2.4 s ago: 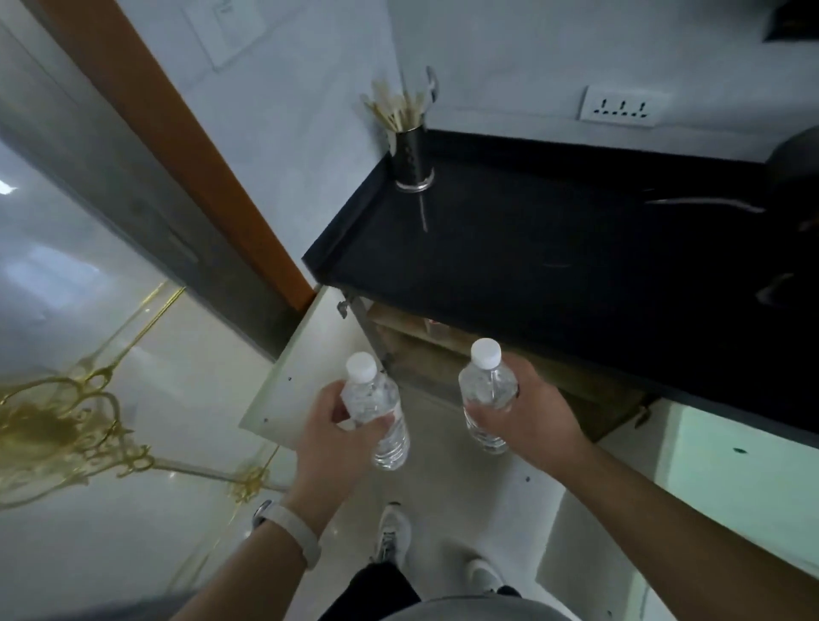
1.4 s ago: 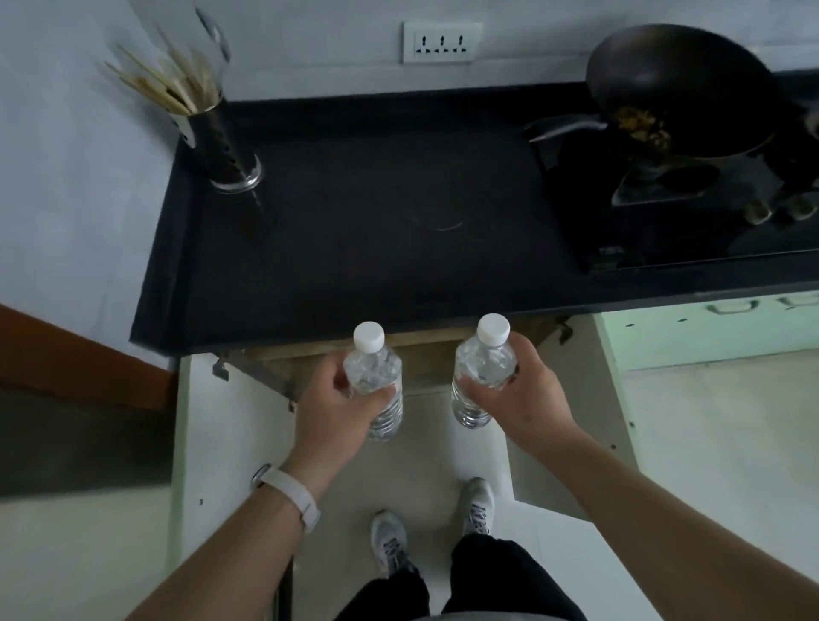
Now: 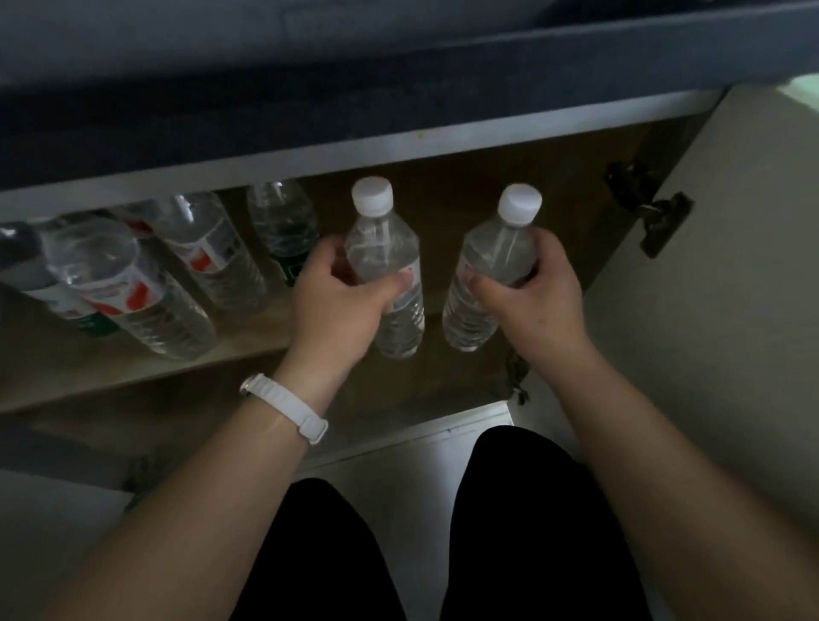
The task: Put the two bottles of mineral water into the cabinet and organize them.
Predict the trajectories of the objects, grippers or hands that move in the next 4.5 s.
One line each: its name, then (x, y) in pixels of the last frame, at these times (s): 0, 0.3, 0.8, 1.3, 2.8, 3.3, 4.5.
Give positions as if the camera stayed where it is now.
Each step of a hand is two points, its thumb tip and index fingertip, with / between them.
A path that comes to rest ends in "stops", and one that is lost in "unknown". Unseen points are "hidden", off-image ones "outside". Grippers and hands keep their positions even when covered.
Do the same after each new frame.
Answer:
red-label water bottle: (388, 271) (404, 239) (410, 231) (401, 229) (447, 189) stops
red-label water bottle: (490, 269) (501, 228) (494, 221) (485, 215) (505, 183) (512, 186) (512, 186)
dark-green-label water bottle: (289, 237) (289, 237) (289, 237) (289, 237) (289, 237) (289, 237) (342, 234)
red-label water bottle: (128, 289) (128, 289) (128, 289) (128, 289) (128, 289) (128, 289) (189, 297)
left hand: (410, 272)/(378, 240) (428, 229)/(388, 193) (444, 218)/(400, 194) (431, 275)/(395, 239) (461, 228)/(438, 206) (283, 326)/(259, 307) (242, 332)/(183, 311)
right hand: (466, 274)/(504, 229) (480, 223)/(523, 184) (478, 210)/(519, 176) (462, 261)/(497, 225) (488, 210)/(515, 184) (367, 284)/(385, 244) (321, 271)/(356, 227)

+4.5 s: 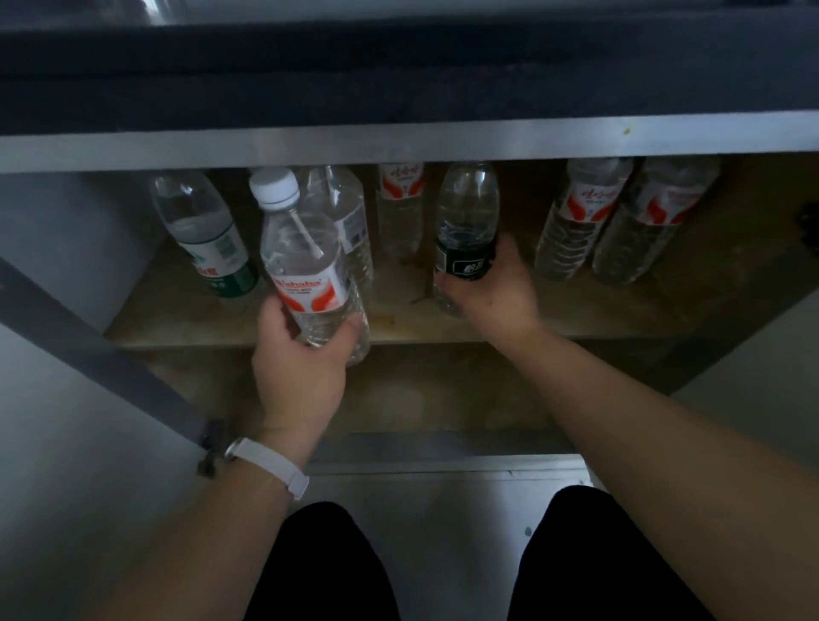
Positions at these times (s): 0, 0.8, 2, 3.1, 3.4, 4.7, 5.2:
dark-green-label water bottle: (466, 239) (518, 214) (507, 216) (444, 216) stops
red-label water bottle: (314, 275) (442, 211) (443, 212) (413, 209) stops
red-label water bottle: (343, 224) (343, 224) (343, 224) (275, 251) (256, 257) (220, 257) (199, 261)
red-label water bottle: (401, 202) (401, 202) (401, 202) (402, 197) (403, 193) (376, 194) (365, 199)
left hand: (356, 317)/(310, 286) (469, 230)/(427, 204) (462, 236)/(430, 209) (313, 280)/(272, 250) (298, 290)/(256, 254) (261, 290)/(219, 260) (246, 285)/(201, 259)
right hand: (437, 273)/(478, 235) (488, 235)/(522, 202) (483, 243)/(529, 202) (345, 251)/(400, 203) (343, 234)/(411, 199) (328, 162)/(352, 142) (313, 196)/(345, 156)

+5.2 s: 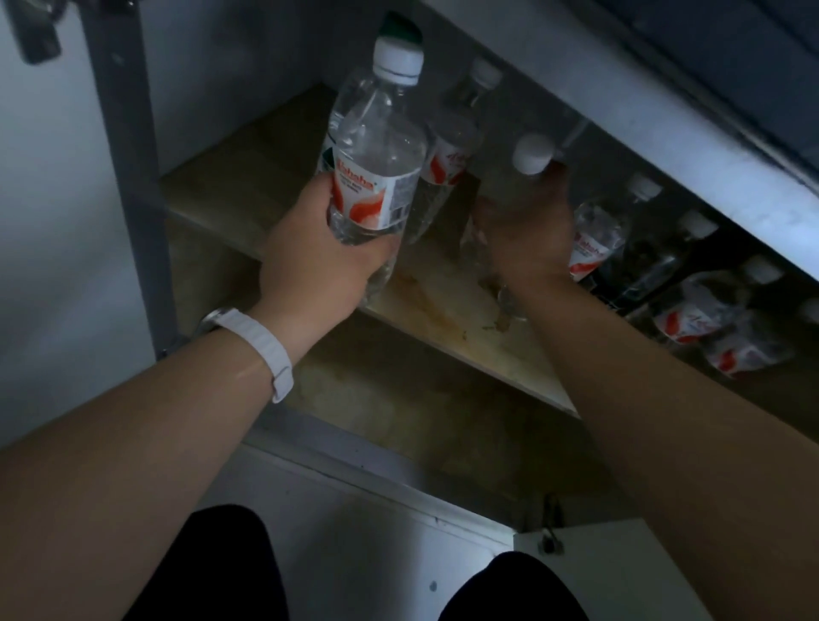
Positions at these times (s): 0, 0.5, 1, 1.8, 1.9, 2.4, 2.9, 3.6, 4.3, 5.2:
red-label water bottle: (375, 179) (400, 190) (427, 193) (416, 207) (393, 206) (245, 115) (290, 91) (301, 91) (301, 101) (301, 101)
red-label water bottle: (505, 211) (511, 206) (520, 222) (519, 231) stops
red-label water bottle: (445, 154) (445, 154) (445, 154) (445, 154) (445, 154) (438, 168) (446, 179) stops
green-capped water bottle: (346, 128) (346, 128) (346, 128) (346, 128) (346, 128) (346, 128) (346, 128) (346, 128) (362, 147) (378, 148)
left hand: (400, 231)/(363, 176) (417, 244)/(384, 189) (441, 243)/(409, 192) (433, 260)/(401, 204) (412, 262)/(379, 207) (285, 175)/(239, 120) (314, 137)/(289, 95) (321, 120)/(309, 96) (363, 206)/(343, 168) (369, 210)/(356, 172)
right hand: (488, 183)/(533, 165) (481, 204)/(559, 172) (486, 234)/(522, 230) (465, 271)/(501, 260) (446, 280)/(482, 265) (394, 212)/(441, 182) (390, 216)/(439, 201) (400, 207)/(451, 208) (399, 210)/(451, 208) (400, 214)/(448, 211)

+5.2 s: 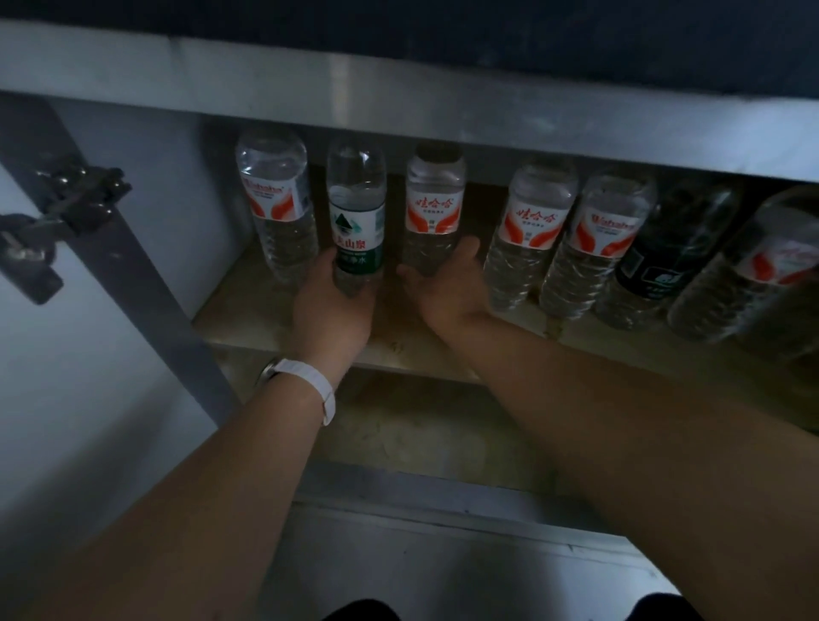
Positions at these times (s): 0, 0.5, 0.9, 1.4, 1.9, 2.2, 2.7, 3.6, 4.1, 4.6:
pale green cabinet door: (77, 423) (77, 423) (77, 423) (77, 423) (77, 423) outside (3, 619) (174, 472) (277, 422) hidden
left hand: (372, 274)/(349, 244) (401, 367)/(392, 319) (379, 439)/(362, 355) unknown
right hand: (403, 265)/(450, 242) (462, 341)/(469, 303) (550, 413)/(540, 363) unknown

